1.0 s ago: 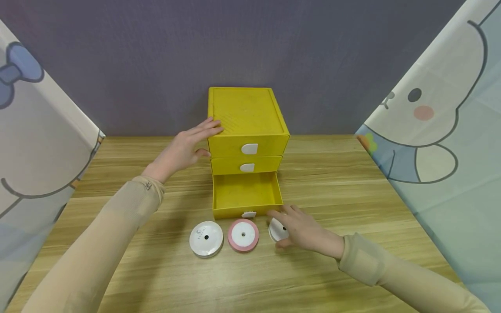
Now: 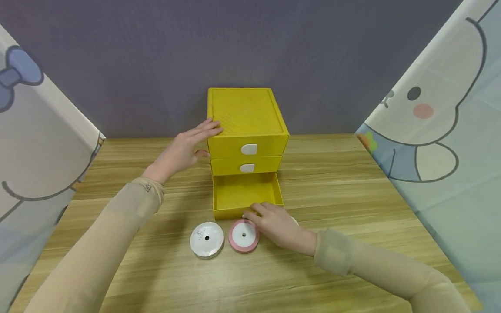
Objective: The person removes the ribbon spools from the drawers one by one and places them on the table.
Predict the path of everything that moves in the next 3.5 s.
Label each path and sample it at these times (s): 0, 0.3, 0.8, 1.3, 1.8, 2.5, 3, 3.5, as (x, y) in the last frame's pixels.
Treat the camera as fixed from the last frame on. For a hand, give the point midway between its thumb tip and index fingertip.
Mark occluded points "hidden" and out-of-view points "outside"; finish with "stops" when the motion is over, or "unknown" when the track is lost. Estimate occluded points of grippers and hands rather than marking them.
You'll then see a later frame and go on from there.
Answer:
yellow plastic drawer with white handle: (248, 204) (248, 204) (248, 204) (248, 202) (247, 195) (245, 187) (244, 184) hidden
right hand: (249, 223) (249, 222) (248, 221) (248, 216) (245, 205) (244, 192) (243, 187) unknown

